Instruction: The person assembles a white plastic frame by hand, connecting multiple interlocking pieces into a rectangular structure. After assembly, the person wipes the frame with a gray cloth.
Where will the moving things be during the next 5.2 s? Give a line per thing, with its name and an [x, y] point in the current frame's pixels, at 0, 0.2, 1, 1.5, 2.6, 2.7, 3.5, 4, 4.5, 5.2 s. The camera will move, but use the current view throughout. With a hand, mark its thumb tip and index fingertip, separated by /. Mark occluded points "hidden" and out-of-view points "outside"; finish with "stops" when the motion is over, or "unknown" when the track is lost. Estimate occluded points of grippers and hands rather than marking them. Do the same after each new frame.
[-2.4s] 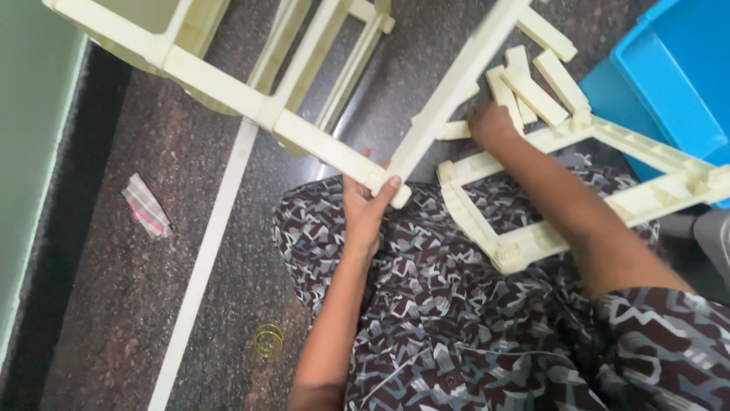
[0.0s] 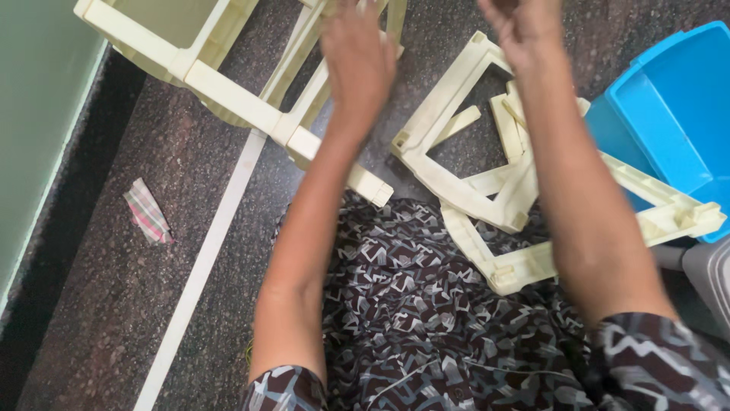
white plastic rack assembly: [234, 57] [239, 51] [242, 53] [243, 56] [222, 64] [227, 64] [247, 115] [268, 99] [266, 96] [271, 91]
short white plastic post: hidden outside [506, 3] hidden hidden hidden hidden hidden hidden [458, 40]
short white plastic post: [453, 127] [453, 127] [453, 127] [453, 127] [483, 45] [447, 36] [467, 44] [470, 68] [461, 90] [433, 82]
left hand: [392, 40]/[372, 8] [365, 28]/outside [372, 30]/outside [366, 35]/[342, 14] [374, 35]/[353, 26] [374, 32]/[354, 23] [331, 36]/[324, 46] [377, 82]/[372, 30] [377, 51]/[370, 65] [371, 137]/[373, 99]

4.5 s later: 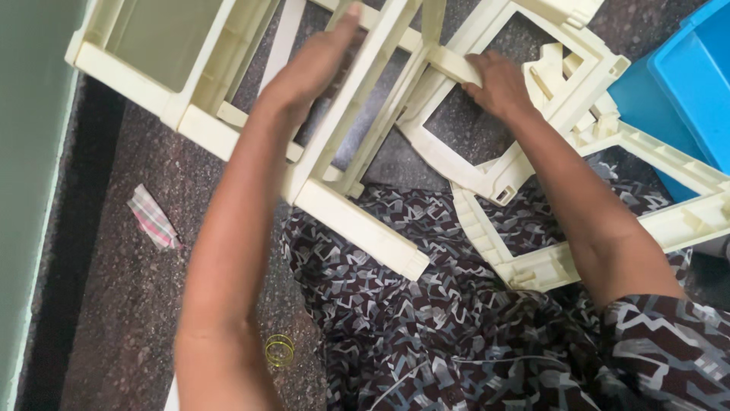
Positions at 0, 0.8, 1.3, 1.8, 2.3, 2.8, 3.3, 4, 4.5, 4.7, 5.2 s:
white plastic rack assembly: [245, 86] [259, 78] [234, 110] [243, 130] [286, 126] [278, 126] [285, 124] [262, 129] [249, 121] [252, 120] [259, 111]
white rectangular shelf frame: [508, 97] [508, 97] [508, 97] [508, 97] [508, 97] [508, 97] [508, 97] [508, 97] [474, 108] [491, 98] [506, 115]
short white plastic post: hidden [456, 11] [437, 15] hidden hidden hidden hidden hidden hidden hidden hidden
short white plastic post: [459, 66] [429, 46] [425, 73] [371, 193] stops
short white plastic post: [547, 80] [547, 80] [499, 114] [446, 150] [388, 190] [383, 190] [384, 191] [356, 197] [352, 190] [353, 188] [362, 180]
left hand: [361, 29]/[357, 45] [367, 122]/[366, 80] [298, 87]/[296, 71] [269, 225]/[269, 218] [344, 171]/[340, 164] [341, 167]/[334, 163] [343, 167]/[336, 163] [310, 163]/[300, 161] [303, 159]/[288, 160] [306, 161]/[293, 161] [328, 163]/[303, 159]
right hand: [467, 87]/[469, 57] [435, 73]/[435, 48] [505, 79]/[508, 74] [501, 70]/[512, 61] [414, 176]/[413, 157] [408, 194]/[407, 167] [407, 199]/[404, 170] [457, 142]/[464, 118] [442, 181]/[455, 143] [483, 177]/[493, 153] [535, 216]/[537, 168]

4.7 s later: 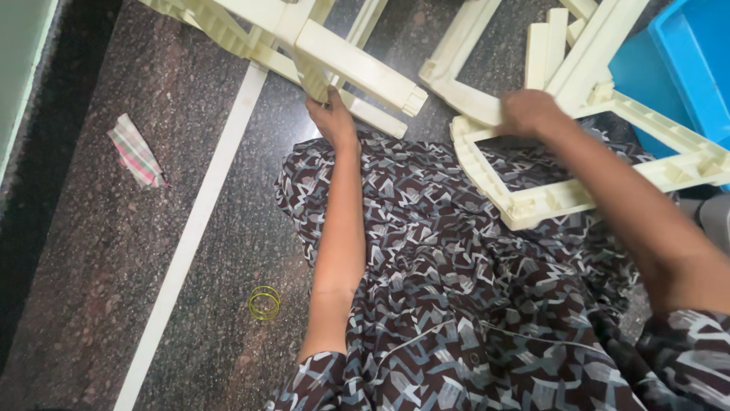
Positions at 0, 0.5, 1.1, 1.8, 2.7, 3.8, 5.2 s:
white rectangular shelf frame: [530, 40] [551, 44] [584, 57] [540, 48] [536, 60] [590, 56] [505, 72]
left hand: [330, 87]/[314, 88] [348, 98]/[322, 91] [475, 139]/[460, 93] [469, 145]/[470, 117] [440, 151]/[435, 122] [469, 112]/[467, 91] [412, 144]/[427, 150]
right hand: [500, 133]/[512, 112] [549, 166]/[558, 121] [501, 162]/[508, 125] [598, 78]/[561, 64] [569, 81]/[550, 60] outside outside

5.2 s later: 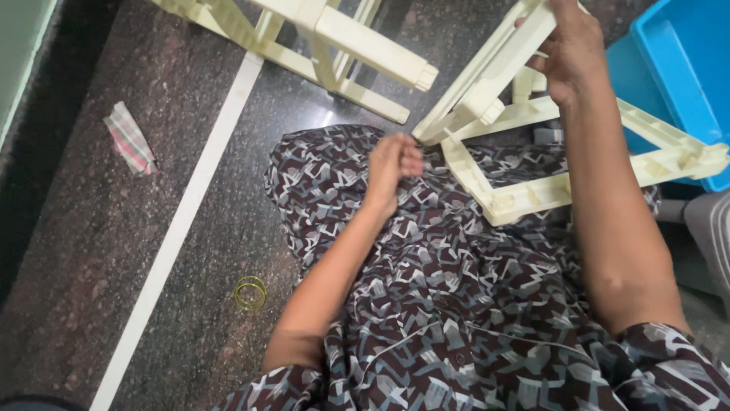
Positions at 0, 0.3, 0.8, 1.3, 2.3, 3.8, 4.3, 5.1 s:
white plastic rack assembly: [291, 23] [291, 23] [300, 18] [302, 15] outside outside outside [321, 34]
white rectangular shelf frame: [490, 69] [479, 62] [461, 56] [460, 55] [488, 30] [503, 39] [478, 47] [493, 63]
short white plastic post: [375, 102] [375, 102] [354, 84] [355, 83] hidden hidden hidden [406, 97]
left hand: [402, 133]/[416, 141] [383, 84]/[394, 83] [402, 58]/[420, 59] [404, 59]/[420, 58] outside outside outside [414, 127]/[405, 106]
right hand: outside/[538, 3] outside/[518, 6] [492, 2]/[488, 1] [496, 10]/[476, 7] outside outside [512, 75]/[514, 64] [448, 134]/[470, 132]

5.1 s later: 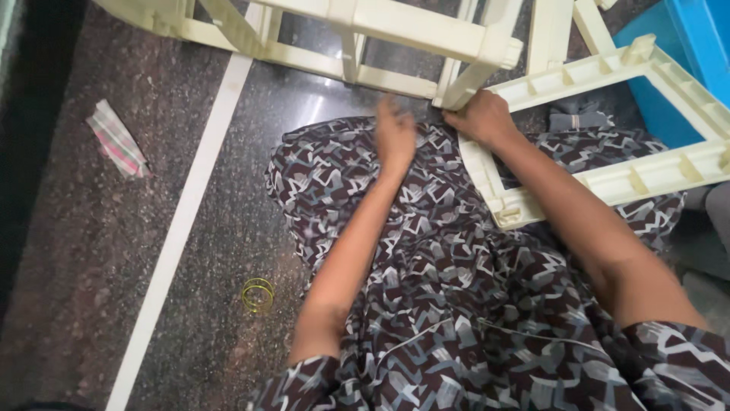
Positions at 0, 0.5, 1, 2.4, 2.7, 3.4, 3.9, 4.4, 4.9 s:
white plastic rack assembly: [302, 23] [331, 44] [324, 43] [311, 36] [312, 39] [310, 42] [308, 39] [317, 40] [316, 40]
white rectangular shelf frame: [485, 40] [500, 42] [500, 39] [528, 30] [528, 35] [521, 29] [519, 19] stops
short white plastic post: [397, 82] [392, 83] [388, 80] [401, 118] [399, 118] [399, 122] [399, 117] hidden hidden
left hand: [407, 113]/[396, 92] [422, 89]/[424, 78] [421, 87]/[423, 81] [389, 15]/outside [388, 15]/outside [383, 21]/[368, 2] [393, 7]/outside [398, 16]/outside [396, 16]/outside
right hand: [444, 117]/[467, 113] [449, 116]/[453, 87] [439, 115]/[446, 83] [487, 8]/[489, 1] [487, 14]/[487, 9] [481, 12]/[480, 5] [485, 8]/outside stops

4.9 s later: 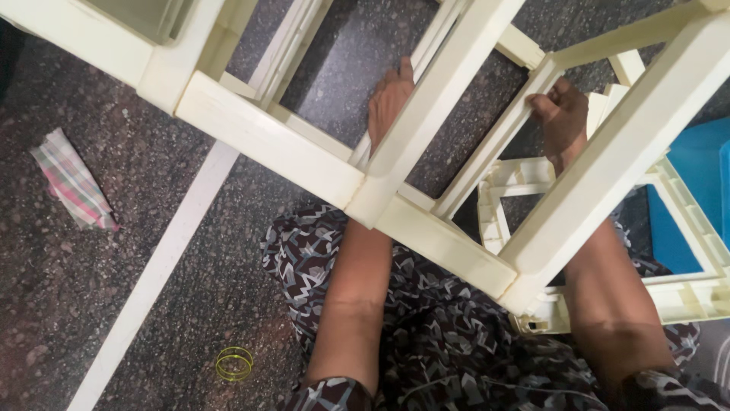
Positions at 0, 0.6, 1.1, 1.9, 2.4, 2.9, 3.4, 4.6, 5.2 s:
white plastic rack assembly: [331, 91] [333, 93] [323, 109] [343, 78] [325, 47] [293, 24] [310, 19] [360, 31] [349, 32]
white rectangular shelf frame: [576, 131] [579, 132] [585, 147] [567, 172] [566, 146] [537, 125] [537, 125] [524, 94] [515, 78]
short white plastic post: [517, 47] [521, 49] [543, 33] [533, 33] [528, 32] [515, 25] [511, 38] [530, 39] [508, 34]
left hand: [431, 89]/[401, 59] [439, 88]/[404, 61] [432, 81]/[407, 43] [430, 51]/[445, 8] [423, 63]/[428, 26] [412, 63]/[419, 38] [389, 111]/[377, 75] [532, 144]/[495, 107] [510, 123]/[481, 112]
right hand: [534, 101]/[533, 83] [537, 102]/[535, 88] [542, 96]/[547, 71] [540, 93]/[527, 82] [537, 88]/[537, 71] [563, 102]/[568, 79] [439, 247]/[457, 223] [476, 238]/[490, 204] [499, 204]/[512, 180]

